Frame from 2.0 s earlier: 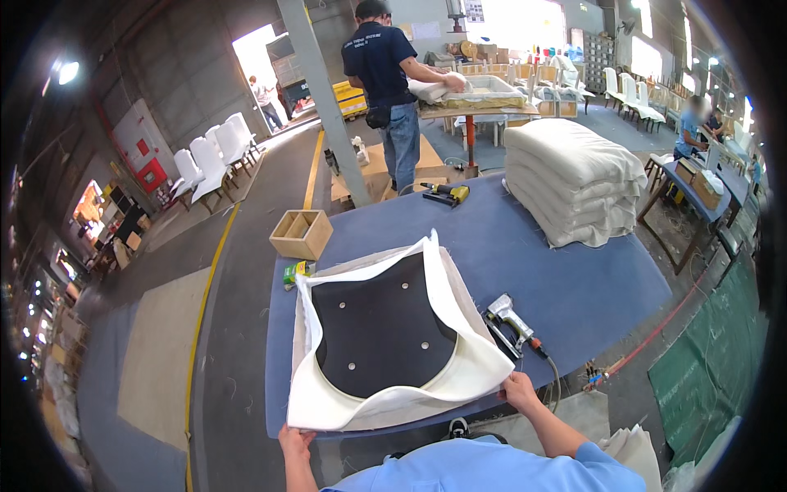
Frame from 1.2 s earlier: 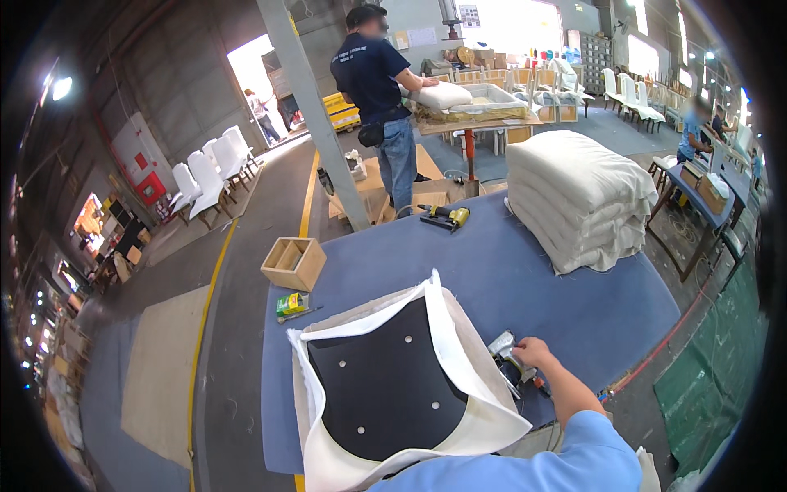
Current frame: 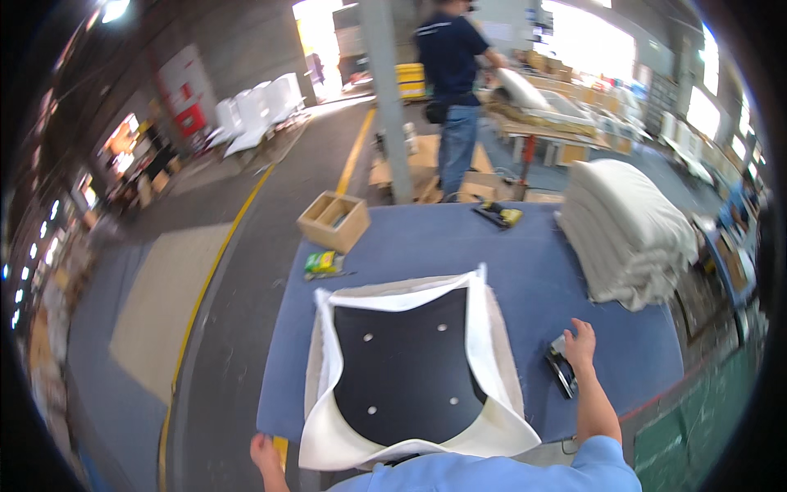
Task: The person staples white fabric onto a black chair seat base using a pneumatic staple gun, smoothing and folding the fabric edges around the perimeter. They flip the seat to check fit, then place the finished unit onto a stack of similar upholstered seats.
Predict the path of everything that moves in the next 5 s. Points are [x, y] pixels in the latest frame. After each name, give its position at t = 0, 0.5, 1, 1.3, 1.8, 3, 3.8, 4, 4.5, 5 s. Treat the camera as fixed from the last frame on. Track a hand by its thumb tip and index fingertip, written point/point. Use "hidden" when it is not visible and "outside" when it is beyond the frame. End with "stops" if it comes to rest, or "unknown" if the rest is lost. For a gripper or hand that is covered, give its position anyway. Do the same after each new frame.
black chair seat with white padding and fabric: [407, 370] [394, 374] [408, 377] [402, 377] [401, 374] [395, 378] [397, 389] [404, 383] stops
silver pneumatic staple gun: [562, 360] [562, 360] [562, 360] [562, 360] [562, 360] [562, 360] [562, 360] [562, 360] [563, 370] [410, 299]
left hand: [264, 432]/[262, 428] [318, 334]/[314, 329] [335, 323]/[330, 321] [327, 326]/[321, 323] [335, 321]/[332, 321] [332, 328]/[328, 323] [330, 337]/[327, 323] [336, 335]/[335, 320] [341, 338]/[339, 326] [346, 338]/[344, 325]
right hand: [566, 330]/[573, 318] [381, 316]/[380, 309] [346, 314]/[341, 304] [345, 310]/[342, 303] [348, 313]/[345, 310] [342, 330]/[334, 321] [376, 330]/[369, 321] [541, 339]/[542, 325] [566, 365]/[572, 352] [408, 308]/[410, 298]

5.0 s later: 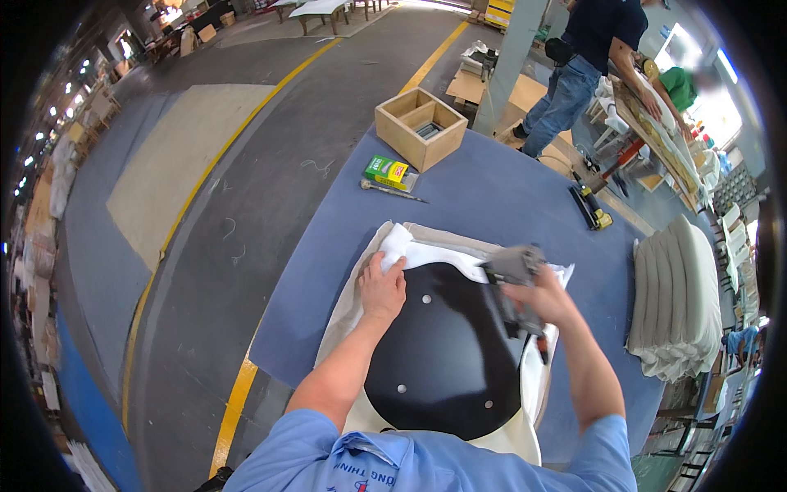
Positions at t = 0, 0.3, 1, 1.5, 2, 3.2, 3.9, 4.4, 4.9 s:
silver pneumatic staple gun: [518, 285] [434, 260] [435, 260] [593, 364] [583, 383] stops
left hand: [399, 276]/[402, 259] [402, 278]/[405, 262] [396, 278]/[398, 265] [384, 270]/[386, 256] [444, 268]/[444, 253] [537, 273]/[534, 268] [525, 287]/[538, 285] [522, 297]/[536, 292] [519, 305]/[539, 294]
right hand: [504, 288]/[507, 273] [412, 265]/[417, 249] [420, 277]/[429, 238] [590, 343]/[591, 341] [594, 358]/[597, 361] [538, 297]/[541, 292] [537, 298]/[540, 290] [557, 292]/[557, 290] [572, 386]/[582, 388]

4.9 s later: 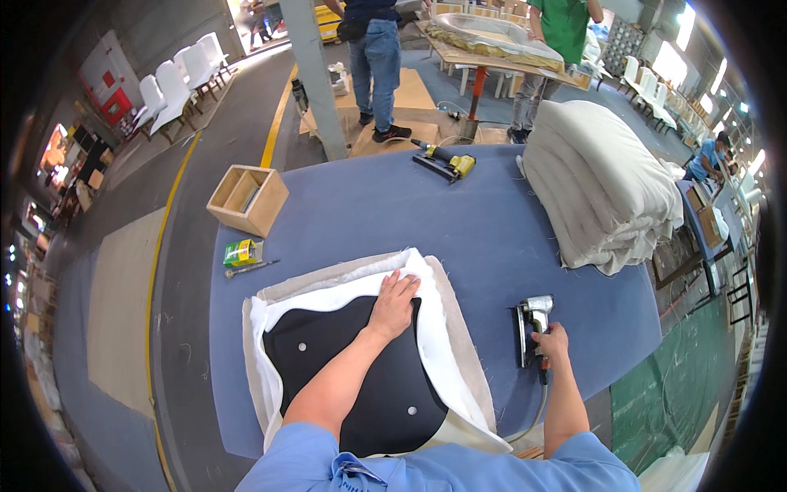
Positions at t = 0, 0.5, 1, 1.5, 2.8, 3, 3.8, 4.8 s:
silver pneumatic staple gun: [534, 326] [470, 291] [445, 289] [507, 321] [460, 315] stops
left hand: [406, 300]/[419, 279] [412, 304]/[421, 288] [411, 304]/[418, 291] [263, 339]/[263, 330] [273, 297]/[282, 304] [271, 297]/[278, 300] [280, 299]/[283, 301] [282, 298]/[287, 298]
right hand: [532, 334]/[547, 328] [459, 296]/[465, 277] [439, 297]/[439, 279] [517, 301]/[524, 301] [274, 287]/[271, 281] [278, 295]/[285, 292] [272, 287]/[276, 284] [283, 298]/[296, 296]

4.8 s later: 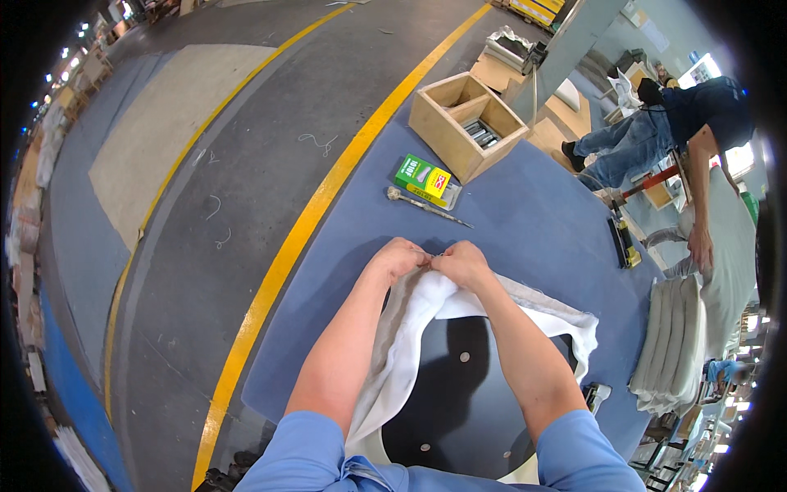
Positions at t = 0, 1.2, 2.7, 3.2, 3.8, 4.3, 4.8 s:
left hand: [430, 261]/[430, 262] [432, 266]/[428, 262] [428, 265]/[429, 263] [424, 277]/[425, 272] [417, 297]/[421, 289] [417, 307]/[420, 299] [418, 296]/[423, 287]
right hand: [433, 264]/[444, 268] [431, 266]/[440, 269] [437, 264]/[438, 245] [438, 278]/[438, 272] [442, 297]/[438, 285] [444, 295]/[437, 285] [442, 290]/[436, 282]

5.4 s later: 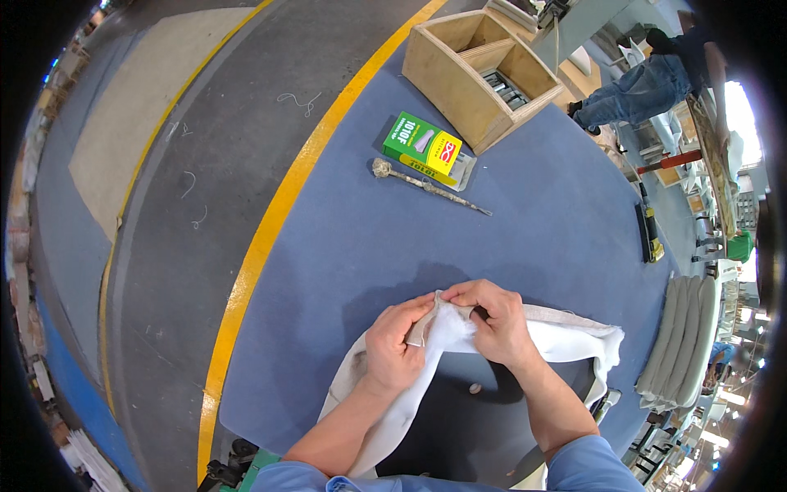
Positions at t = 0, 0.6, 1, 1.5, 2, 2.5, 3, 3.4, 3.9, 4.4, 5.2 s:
left hand: [427, 318]/[431, 302] [434, 321]/[437, 308] [438, 324]/[436, 312] [434, 317]/[434, 298] [430, 334]/[434, 304] [432, 328]/[437, 306] [434, 327]/[438, 312] [432, 324]/[435, 307] [437, 331]/[440, 320] [426, 298]/[439, 293] [433, 289]/[436, 299]
right hand: [473, 310]/[460, 301] [463, 314]/[451, 299] [465, 316]/[457, 308] [459, 312]/[456, 302] [459, 311]/[449, 295] [461, 311]/[449, 296] [454, 307]/[452, 300] [456, 302]/[447, 295] [454, 319]/[450, 315] [456, 324]/[451, 320] [452, 327]/[445, 322]

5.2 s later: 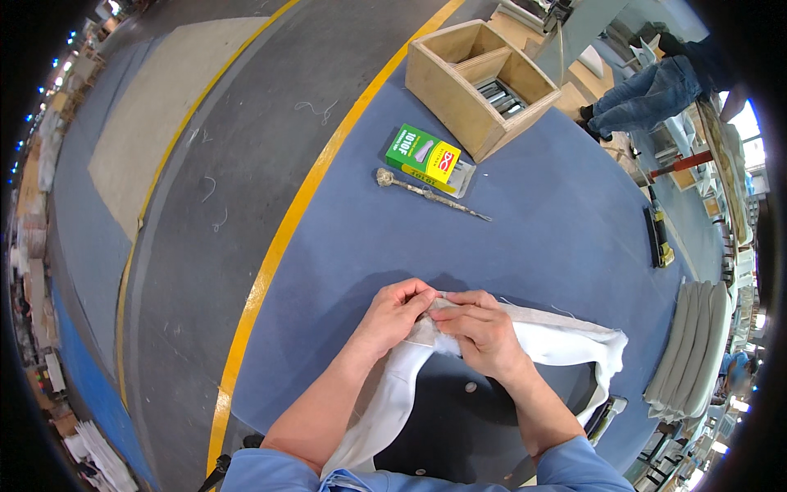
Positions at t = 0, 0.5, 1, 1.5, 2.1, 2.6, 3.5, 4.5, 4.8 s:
black chair seat with white padding and fabric: [487, 430] [488, 436] [492, 433] [492, 427] [493, 429] [493, 428] [476, 410] [481, 436] [501, 444]
silver pneumatic staple gun: [606, 416] [606, 416] [606, 416] [604, 423] [531, 360] [478, 336] [612, 417] [605, 421] [605, 421]
left hand: [434, 292]/[437, 302] [438, 295]/[437, 302] [445, 294]/[440, 289] [440, 296]/[435, 285] [448, 298]/[441, 280] [452, 300]/[445, 281] [415, 291]/[416, 271] [581, 337]/[578, 296] [577, 339]/[572, 309]
right hand: [451, 328]/[442, 322] [450, 334]/[438, 328] [613, 416]/[619, 414] [603, 413]/[611, 404] [514, 341]/[519, 317] [454, 327]/[465, 300] [599, 403]/[602, 386] [588, 335]/[584, 331] [596, 336]/[590, 334]

